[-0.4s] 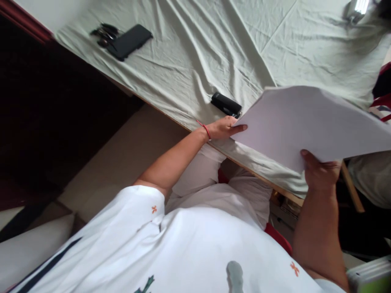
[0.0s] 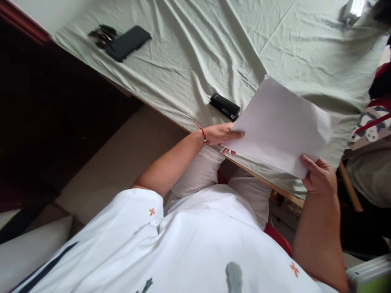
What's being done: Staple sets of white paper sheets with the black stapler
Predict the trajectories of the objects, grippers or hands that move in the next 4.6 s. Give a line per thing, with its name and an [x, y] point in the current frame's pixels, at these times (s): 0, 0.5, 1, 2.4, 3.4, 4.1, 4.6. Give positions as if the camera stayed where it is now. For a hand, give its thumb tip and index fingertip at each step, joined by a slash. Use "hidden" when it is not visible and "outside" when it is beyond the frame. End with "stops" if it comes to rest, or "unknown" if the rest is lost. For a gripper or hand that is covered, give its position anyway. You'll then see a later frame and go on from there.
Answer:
stack of white paper sheets: [282, 129] [284, 134] [294, 124] [283, 120] [292, 127] [290, 133] [288, 137]
left hand: [249, 136]/[246, 144] [237, 136]/[235, 134] [217, 105]/[221, 104] [222, 117]/[240, 109] [227, 114]/[241, 107] [214, 134]/[218, 133] [216, 134]/[218, 133]
right hand: [301, 157]/[303, 152] [300, 155]/[307, 154] [305, 149]/[313, 152] [294, 143]/[299, 146] [301, 152]/[306, 152] unknown

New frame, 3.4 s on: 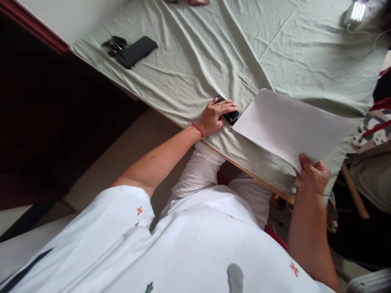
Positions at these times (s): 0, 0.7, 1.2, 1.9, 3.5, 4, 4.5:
stack of white paper sheets: [291, 129] [289, 135] [287, 139] [289, 139] [292, 142] [283, 153] [280, 150]
left hand: [226, 116]/[240, 110] [213, 136]/[218, 134] [215, 135]/[218, 134] unknown

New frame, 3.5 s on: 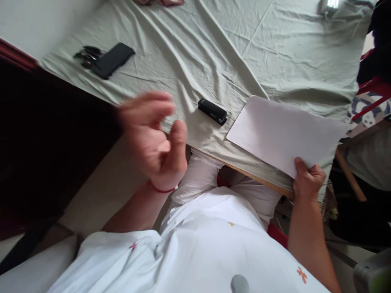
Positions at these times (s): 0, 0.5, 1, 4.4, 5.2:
stack of white paper sheets: [283, 137] [276, 149] [273, 147] [281, 149] [279, 145]
left hand: [184, 126]/[185, 109] [223, 133]/[225, 131] [225, 141]/[225, 140] [289, 180]/[265, 186] [238, 139]/[235, 136]
right hand: [296, 159]/[299, 159] [294, 175]/[299, 175] [292, 172]/[296, 169] [295, 172]/[297, 168] [299, 173]/[303, 170]

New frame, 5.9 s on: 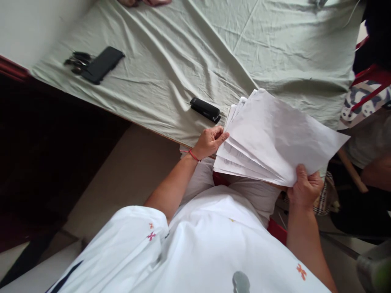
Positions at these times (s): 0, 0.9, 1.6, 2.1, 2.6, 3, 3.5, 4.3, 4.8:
stack of white paper sheets: [276, 140] [280, 139] [275, 139] [274, 142] [276, 138] [318, 109] [302, 134] [291, 132] [298, 128]
left hand: [232, 135]/[220, 141] [231, 138]/[224, 141] [227, 129]/[223, 137] [224, 129]/[227, 131] [232, 130]/[234, 128] [232, 100]/[234, 92] [236, 128]/[234, 117] [235, 140]/[234, 131] unknown
right hand: [298, 165]/[302, 161] [302, 165]/[305, 161] [298, 168]/[304, 163] [294, 173]/[300, 167] [290, 174]/[296, 167] [304, 164]/[320, 159] [301, 159]/[314, 155] [290, 162]/[309, 147] [291, 159]/[309, 145]

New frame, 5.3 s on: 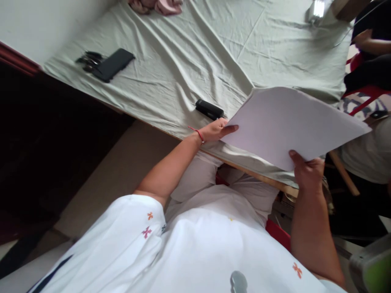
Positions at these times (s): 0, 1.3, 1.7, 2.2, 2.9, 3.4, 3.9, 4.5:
stack of white paper sheets: [290, 126] [269, 119] [264, 124] [264, 124] [262, 126] [265, 120] stops
left hand: [242, 128]/[235, 135] [215, 132]/[221, 127] [214, 128]/[218, 122] [213, 130]/[219, 123] [213, 129]/[218, 122] [207, 126]/[215, 107] [209, 126]/[222, 110] [210, 126]/[223, 110]
right hand: [290, 152]/[294, 151] [284, 141]/[289, 143] [281, 143]/[285, 145] stops

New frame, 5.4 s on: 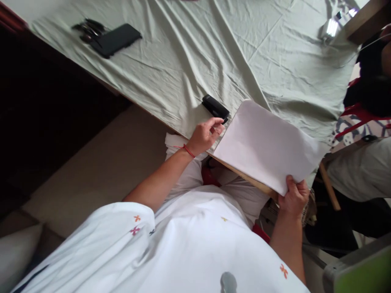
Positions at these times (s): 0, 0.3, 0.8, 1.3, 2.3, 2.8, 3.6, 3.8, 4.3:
stack of white paper sheets: [269, 146] [260, 148] [263, 144] [267, 144] [271, 144] [276, 137] [294, 159] [290, 145] [278, 137]
left hand: [221, 128]/[224, 125] [224, 139]/[224, 140] [226, 138]/[222, 140] [227, 138]/[220, 142] [229, 133]/[215, 142] [230, 131]/[230, 132] [240, 144]/[238, 139] [237, 146]/[235, 141] [243, 135]/[234, 138]
right hand: [287, 175]/[291, 173] [283, 172]/[286, 173] [288, 171]/[289, 172] [289, 171]/[290, 170] [291, 170]/[291, 168] [289, 175]/[296, 171] [282, 174]/[296, 167] [278, 172]/[291, 166] [285, 168]/[289, 167]

